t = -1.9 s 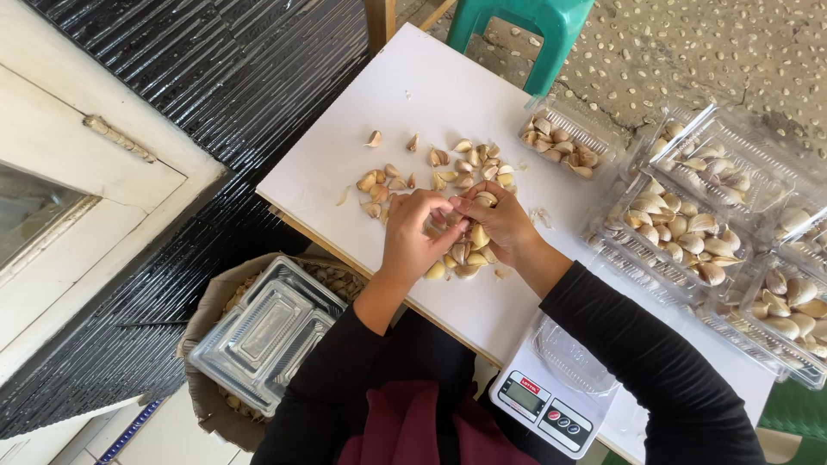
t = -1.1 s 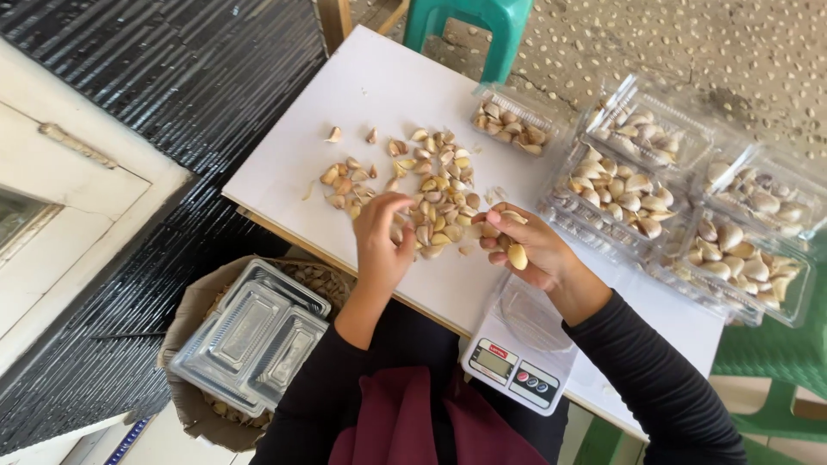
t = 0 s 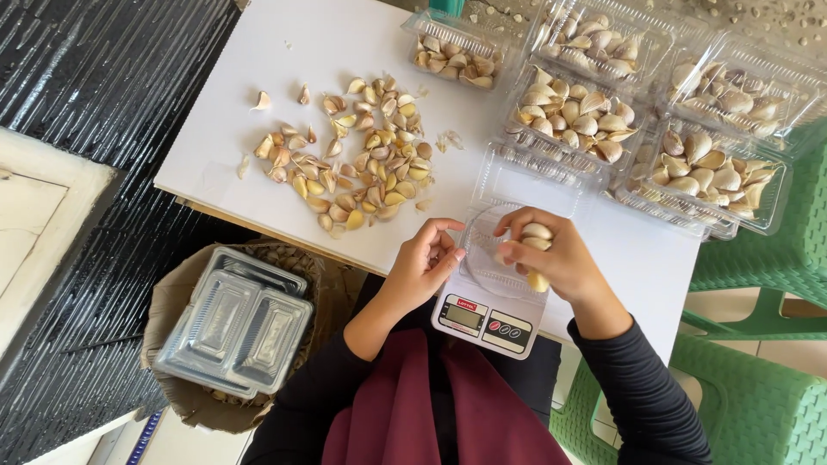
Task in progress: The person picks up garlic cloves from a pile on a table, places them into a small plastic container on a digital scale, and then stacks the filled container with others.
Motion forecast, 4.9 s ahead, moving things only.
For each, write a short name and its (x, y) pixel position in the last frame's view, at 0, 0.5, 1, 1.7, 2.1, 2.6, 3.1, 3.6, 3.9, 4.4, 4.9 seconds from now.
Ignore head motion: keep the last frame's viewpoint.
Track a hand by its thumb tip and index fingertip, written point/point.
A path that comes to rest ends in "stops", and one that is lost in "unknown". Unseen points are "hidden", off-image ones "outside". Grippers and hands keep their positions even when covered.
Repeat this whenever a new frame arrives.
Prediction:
handful of garlic cloves: (535, 244) (572, 235) (524, 238) (584, 246) (567, 252) (588, 255) (556, 258) (536, 257) (525, 258) stops
left hand: (459, 252)/(461, 229) (458, 257)/(458, 229) (458, 261)/(460, 232) (455, 265)/(457, 234) (458, 263)/(459, 234) (457, 226)/(458, 198) (462, 232)/(468, 207) stops
right hand: (498, 251)/(513, 242) (542, 224)/(550, 226) (494, 231)/(510, 228) (558, 242)/(564, 242) (534, 250)/(541, 247) (608, 228)/(583, 226) (563, 254)/(540, 223) (522, 262)/(513, 236) (509, 264)/(505, 235) (508, 261)/(504, 235) (513, 266)/(510, 246)

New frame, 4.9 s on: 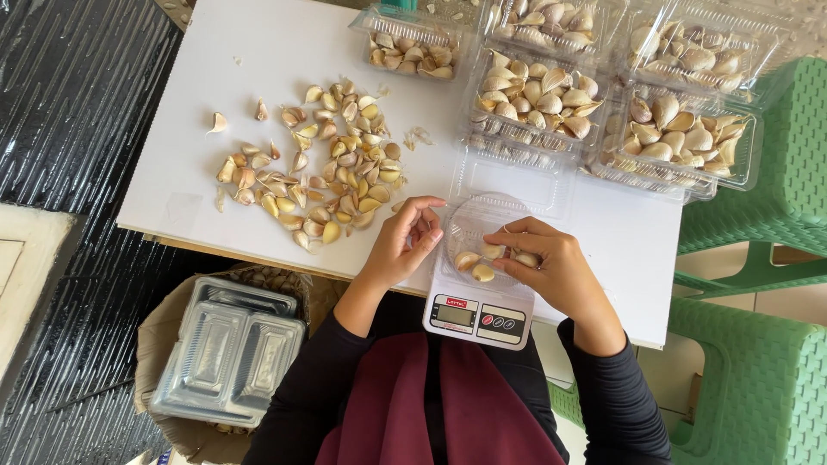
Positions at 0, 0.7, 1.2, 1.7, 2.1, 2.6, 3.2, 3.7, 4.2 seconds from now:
handful of garlic cloves: (509, 254) (544, 233) (546, 253) (521, 251) (513, 252) (531, 247) (503, 249) (499, 253) (483, 248)
right hand: (495, 261)/(489, 240) (540, 240)/(534, 219) (513, 263)/(513, 245) (494, 259)/(493, 245) (492, 262)/(492, 246) (507, 252)/(505, 239) (481, 257)/(480, 234) (481, 257)/(477, 246) (475, 250)/(474, 236)

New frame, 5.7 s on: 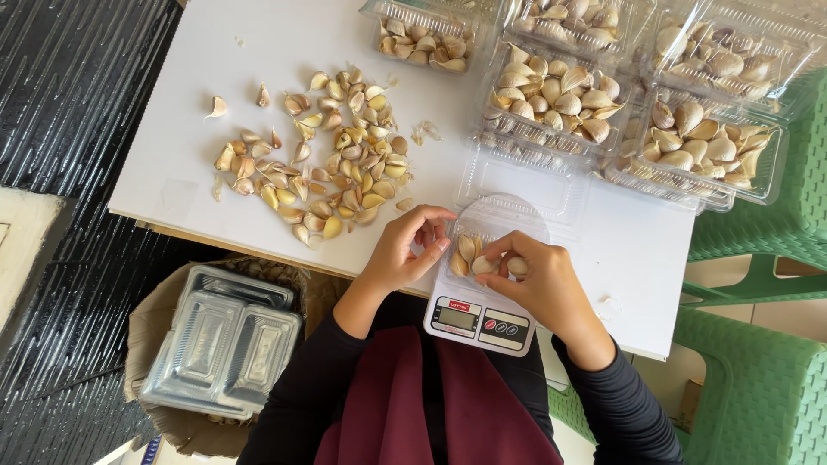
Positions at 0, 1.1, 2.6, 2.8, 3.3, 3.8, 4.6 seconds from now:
handful of garlic cloves: (499, 265) (511, 264) (494, 262) (493, 261) (478, 259) stops
right hand: (480, 278)/(487, 258) (524, 264)/(524, 261) (532, 283)/(519, 259) (520, 288)/(508, 263) (555, 297)/(542, 272) (538, 286)/(537, 279) (504, 248)/(501, 240)

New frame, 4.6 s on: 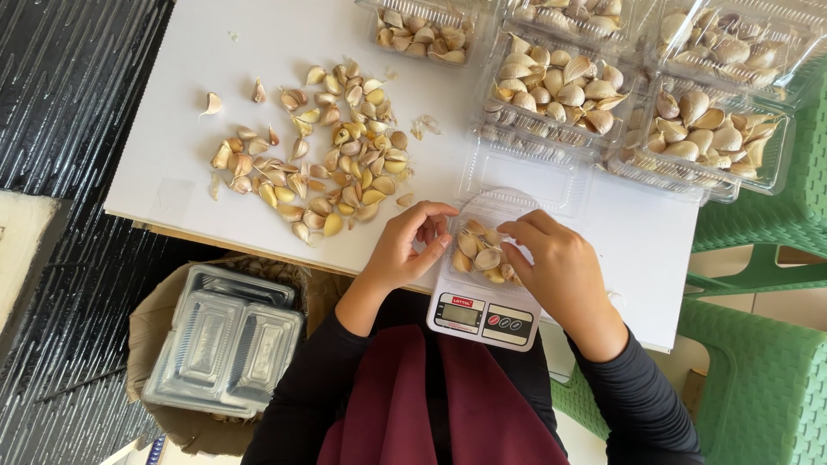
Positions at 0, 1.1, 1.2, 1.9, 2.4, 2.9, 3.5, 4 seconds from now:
right hand: (508, 244)/(504, 236) (494, 244)/(485, 225) (489, 246)/(481, 227) (529, 266)/(519, 240) (503, 282)/(495, 252) (507, 291)/(481, 261) (497, 280)/(497, 267) (503, 284)/(499, 271)

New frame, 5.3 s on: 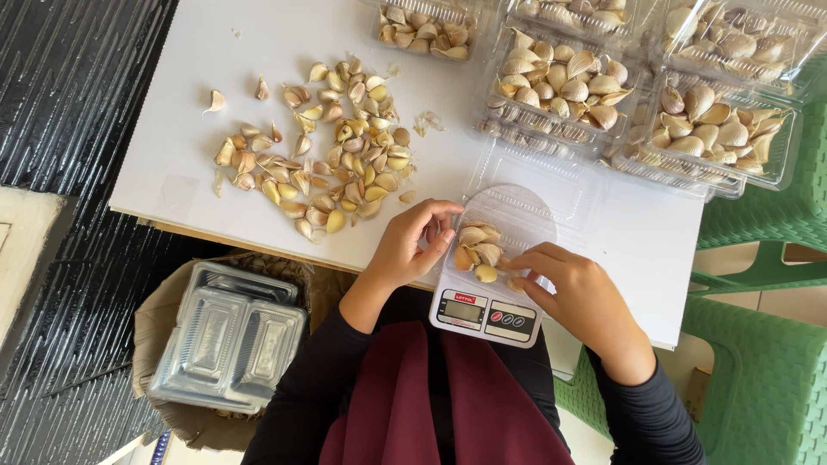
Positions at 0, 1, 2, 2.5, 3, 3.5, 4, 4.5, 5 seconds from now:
handful of garlic cloves: hidden hidden (330, 116) (323, 132) (332, 141) (331, 137) (325, 135) (346, 108) (470, 183)
left hand: (451, 233)/(459, 212) (445, 234)/(451, 233) (344, 211)/(344, 190) (341, 212)/(342, 191) (338, 212)/(338, 191) (343, 211)/(343, 191) (343, 210)/(345, 189) (348, 210)/(349, 191) (386, 220)/(387, 202)
right hand: (515, 279)/(509, 269) (508, 279)/(501, 255) (316, 121)/(302, 73) (333, 167)/(308, 122) (349, 182)/(298, 151) (329, 155)/(316, 148) (327, 158)/(319, 149) (334, 119)/(329, 115) (450, 151)/(448, 152)

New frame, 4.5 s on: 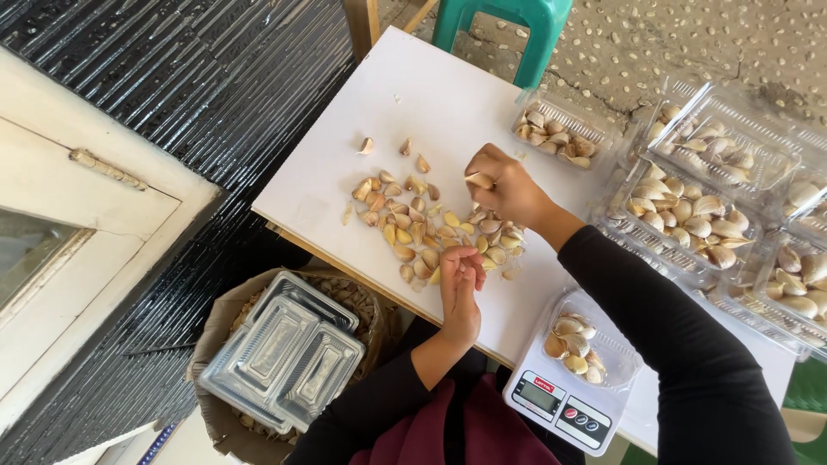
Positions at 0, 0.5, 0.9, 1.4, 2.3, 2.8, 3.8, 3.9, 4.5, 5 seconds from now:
handful of garlic cloves: (481, 182) (599, 281) (690, 378) (663, 379) (671, 364) (679, 373) (685, 380) (685, 379) (670, 379) (678, 372)
left hand: (468, 269)/(474, 253) (509, 291)/(514, 275) (543, 311)/(549, 308) (546, 313)/(551, 313) (627, 367)/(625, 365) (612, 355)/(631, 356) (612, 375)/(610, 370) (611, 393)/(608, 379) (663, 403)/(662, 368) (664, 394)/(671, 381)
right hand: (469, 188)/(468, 184) (596, 251)/(591, 251) (700, 357)/(699, 355) (672, 357)/(672, 357) (684, 342)/(681, 342) (693, 350)/(689, 348) (698, 358)/(697, 360) (700, 358)/(698, 358) (683, 359)/(685, 361) (690, 356)/(695, 359)

